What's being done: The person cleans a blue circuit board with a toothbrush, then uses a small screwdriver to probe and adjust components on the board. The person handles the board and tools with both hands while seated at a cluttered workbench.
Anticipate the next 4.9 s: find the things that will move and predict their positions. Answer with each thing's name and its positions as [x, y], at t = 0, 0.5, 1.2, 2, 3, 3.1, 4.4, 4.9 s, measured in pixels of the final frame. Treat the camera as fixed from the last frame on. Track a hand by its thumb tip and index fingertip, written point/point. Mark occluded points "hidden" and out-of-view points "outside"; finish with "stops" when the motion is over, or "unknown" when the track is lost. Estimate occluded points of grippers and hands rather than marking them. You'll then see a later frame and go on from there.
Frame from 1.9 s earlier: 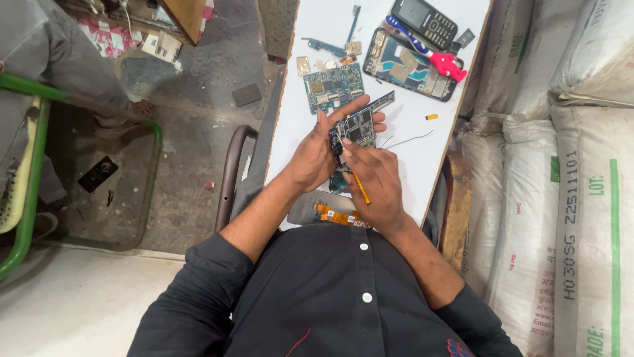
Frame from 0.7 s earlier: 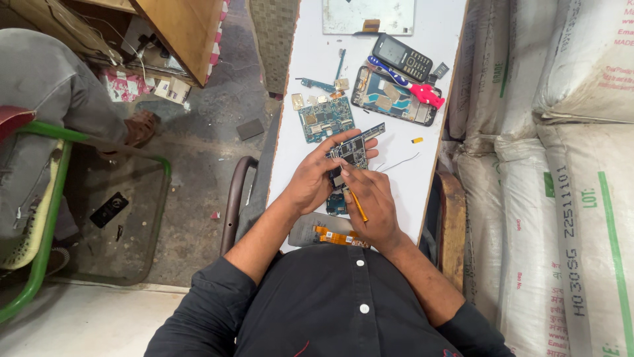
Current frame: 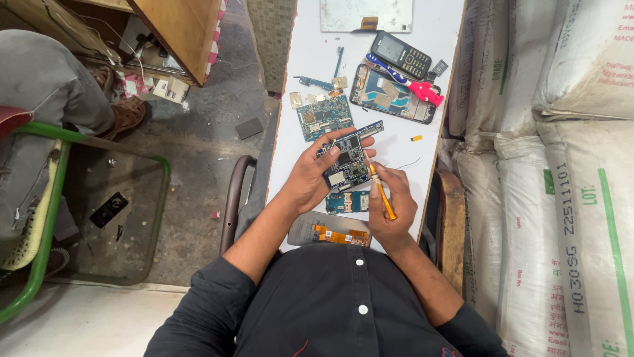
dark blue circuit board with a narrow arm: [349, 159] [349, 157] [353, 158] [352, 155] [347, 143] [345, 141] [351, 143] [351, 142]
small orange screwdriver: [380, 190] [380, 189] [386, 190] [392, 193] [394, 202] [394, 202] [375, 198] [374, 197]
left hand: [336, 146]/[355, 130] [339, 158]/[349, 130] [341, 150]/[356, 131] [338, 146]/[355, 134] [338, 148]/[343, 122] [335, 145]/[340, 121] [341, 153]/[350, 129] [343, 152]/[353, 131]
right hand: [373, 186]/[377, 169] [371, 187]/[374, 172] [379, 186]/[383, 174] [384, 186]/[388, 177] [389, 194]/[386, 185] [389, 195]/[386, 185] [370, 194]/[371, 184] [369, 192]/[369, 181]

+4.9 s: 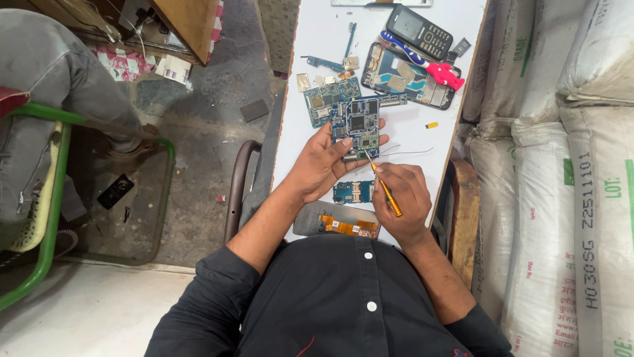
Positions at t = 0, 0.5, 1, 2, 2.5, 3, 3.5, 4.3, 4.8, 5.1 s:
dark blue circuit board with a narrow arm: [360, 125] [358, 123] [359, 123] [364, 134] stops
left hand: [351, 136]/[363, 113] [347, 133]/[360, 107] [348, 135]/[363, 109] [355, 147]/[372, 124] [363, 147]/[380, 130] [361, 147]/[376, 128] [360, 145]/[376, 125] [363, 150]/[376, 129] [351, 137]/[369, 122] [355, 139]/[371, 127]
right hand: [378, 179]/[379, 168] [379, 177]/[383, 164] [372, 186]/[375, 176] [377, 172]/[381, 158] [383, 176]/[387, 159] [377, 171]/[377, 158] [381, 169]/[382, 152] [377, 173]/[378, 157] [378, 173]/[379, 159] [381, 170]/[383, 155]

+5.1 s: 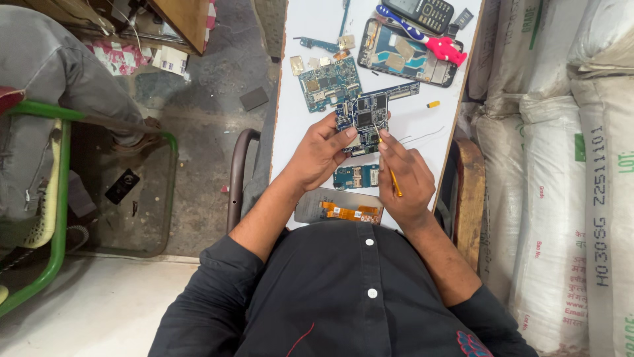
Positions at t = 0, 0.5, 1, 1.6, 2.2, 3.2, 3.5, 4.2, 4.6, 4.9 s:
left hand: [353, 126]/[370, 113] [354, 129]/[369, 114] [351, 121]/[369, 106] [355, 128]/[375, 118] [348, 122]/[364, 110] [349, 128]/[365, 125] stops
right hand: [383, 158]/[383, 142] [382, 158]/[381, 145] [377, 161]/[377, 148] [378, 163]/[376, 150] [375, 161]/[375, 146] [378, 160]/[376, 146] [378, 160]/[377, 146] [380, 161]/[369, 147] [384, 162]/[371, 148] [386, 162]/[378, 147]

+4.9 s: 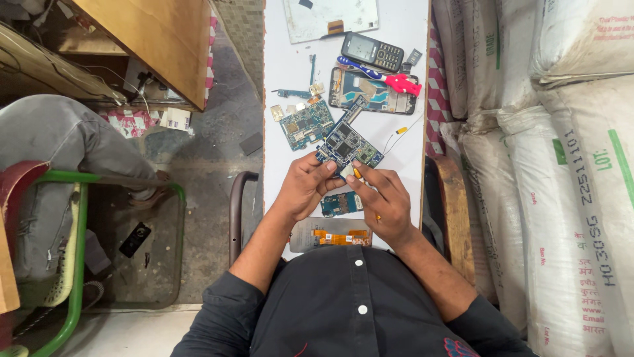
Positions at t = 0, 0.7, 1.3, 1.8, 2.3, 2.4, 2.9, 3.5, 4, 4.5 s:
small orange screwdriver: [363, 185] [366, 200] [365, 202] [364, 203] [361, 203] stops

